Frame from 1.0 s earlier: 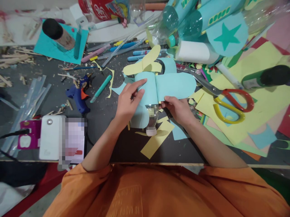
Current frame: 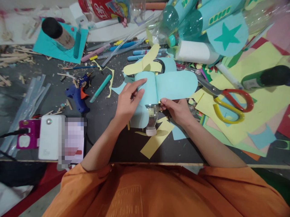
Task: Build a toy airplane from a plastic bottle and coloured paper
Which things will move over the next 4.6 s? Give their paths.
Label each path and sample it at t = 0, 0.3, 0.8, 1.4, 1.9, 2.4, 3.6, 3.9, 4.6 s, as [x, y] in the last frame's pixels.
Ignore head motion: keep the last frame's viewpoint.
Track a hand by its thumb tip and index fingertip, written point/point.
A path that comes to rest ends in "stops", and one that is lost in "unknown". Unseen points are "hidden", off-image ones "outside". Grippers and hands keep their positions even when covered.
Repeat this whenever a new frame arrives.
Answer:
right hand: [160, 99]/[162, 105] [160, 100]/[164, 106] [161, 98]/[158, 95] [160, 97]/[152, 98] [159, 97]/[152, 94] stops

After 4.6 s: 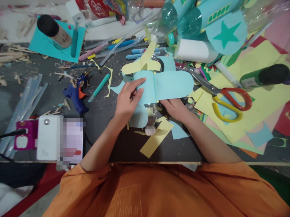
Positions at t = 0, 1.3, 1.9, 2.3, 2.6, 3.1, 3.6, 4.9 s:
right hand: [157, 97]/[149, 93] [159, 93]/[151, 90] [158, 93]/[147, 93] [157, 94]/[147, 94] [158, 96]/[150, 92] [157, 100]/[149, 101] [158, 99]/[149, 98] [158, 94]/[151, 87]

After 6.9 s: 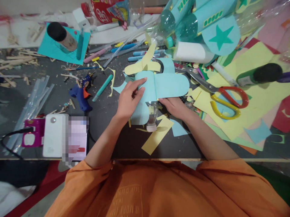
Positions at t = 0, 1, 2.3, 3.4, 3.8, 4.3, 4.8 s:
light blue paper wing: [172, 85] [176, 84] [169, 73] stops
light blue paper wing: [140, 113] [140, 113] [191, 92] [196, 87] [193, 86] [190, 86] [190, 86]
dark blue hot glue gun: [80, 93] [80, 93] [80, 93] [97, 66] [128, 91] [135, 97] [136, 97]
left hand: [145, 88]/[146, 80] [130, 102]/[133, 98] [163, 112]/[174, 111] [110, 83]/[102, 88] [136, 104]/[132, 104] [136, 105]/[136, 112] [137, 106]/[134, 114]
right hand: [157, 98]/[152, 99] [167, 104]/[161, 102] [176, 101]/[166, 104] [177, 93]/[174, 102] [179, 92]/[175, 102] [176, 92]/[173, 104] [176, 93]/[172, 104]

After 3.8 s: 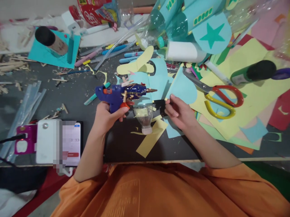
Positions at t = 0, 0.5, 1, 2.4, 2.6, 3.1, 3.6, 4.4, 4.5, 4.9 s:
light blue paper wing: [182, 89] [180, 89] [180, 89] [177, 91] [177, 91] [176, 92] [174, 92] [172, 94] stops
dark blue hot glue gun: [119, 95] [126, 100] [127, 101] [125, 99] [124, 99] [122, 99] [121, 98] [117, 97] [116, 96] [113, 95]
left hand: [127, 108]/[124, 107] [127, 109]/[128, 116] [129, 110]/[126, 118] [127, 109]/[125, 116] [127, 108]/[125, 116] [125, 108]/[125, 116] [124, 107]/[123, 116] [122, 105]/[121, 115] stops
right hand: [170, 94]/[167, 104] [167, 95]/[165, 106] [166, 95]/[164, 107] [163, 99]/[161, 110] [163, 100]/[161, 111] [162, 102]/[165, 116] [159, 104]/[167, 119] [158, 106]/[168, 122] stops

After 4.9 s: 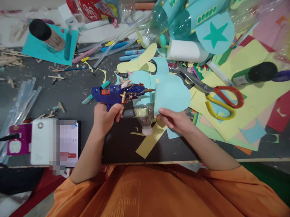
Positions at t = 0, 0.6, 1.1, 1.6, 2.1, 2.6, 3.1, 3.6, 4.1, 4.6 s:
light blue paper wing: [173, 95] [171, 95] [170, 96] [175, 94] [175, 95] [175, 95] [174, 95] [174, 95] [176, 94] [161, 94]
dark blue hot glue gun: [113, 95] [110, 93] [108, 93] [117, 97] [120, 98] [120, 98] [75, 81] [67, 93] [67, 95] [67, 95]
left hand: [120, 103]/[119, 114] [118, 102]/[116, 112] [117, 100]/[116, 111] [121, 104]/[126, 113] [124, 107]/[124, 115] [124, 106]/[124, 114] [91, 91]/[86, 91] [75, 101]/[57, 90] [113, 92]/[114, 87] unknown
right hand: [158, 108]/[169, 124] [157, 110]/[169, 124] [156, 111]/[169, 125] [161, 104]/[164, 118] [161, 105]/[168, 119] [160, 105]/[169, 120] [161, 105]/[170, 120] [160, 105]/[170, 120] [160, 104]/[163, 118] [159, 113]/[174, 117]

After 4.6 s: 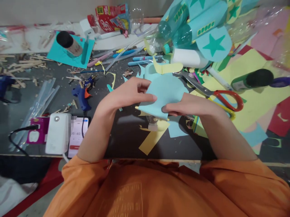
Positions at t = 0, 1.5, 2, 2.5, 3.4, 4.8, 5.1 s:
light blue paper wing: hidden [174, 80] [177, 89] [177, 89] [176, 89] stops
light blue paper wing: [164, 94] [110, 90] [121, 92] [122, 92] [124, 91] stops
right hand: [162, 111]/[175, 114] [157, 91]/[158, 88] [160, 97]/[159, 94] [158, 99]/[156, 92] [158, 99]/[157, 91] [157, 99]/[154, 91] [156, 99]/[152, 95]

